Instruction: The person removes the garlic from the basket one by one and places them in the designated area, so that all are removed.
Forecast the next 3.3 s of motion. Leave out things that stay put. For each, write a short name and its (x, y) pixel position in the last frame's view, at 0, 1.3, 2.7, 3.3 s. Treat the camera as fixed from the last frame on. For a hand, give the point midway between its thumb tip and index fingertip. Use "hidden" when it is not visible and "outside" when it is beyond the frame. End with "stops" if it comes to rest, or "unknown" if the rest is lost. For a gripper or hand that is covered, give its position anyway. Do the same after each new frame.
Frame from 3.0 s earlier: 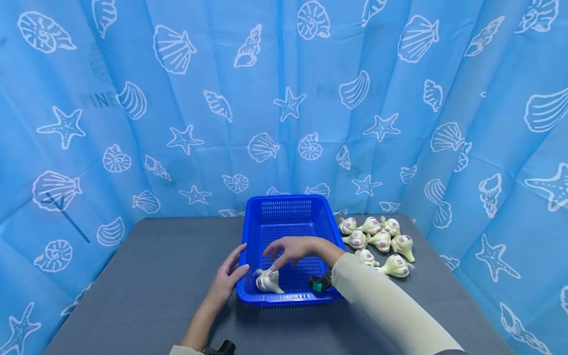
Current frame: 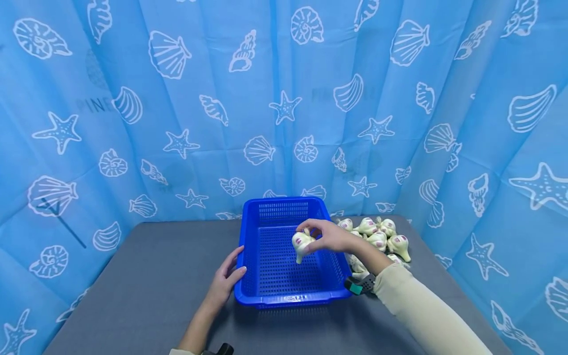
white garlic bulb with purple streaks: (303, 244) (364, 226) (411, 273) (406, 278)
right hand: (306, 242) (369, 225) (417, 271) (411, 277)

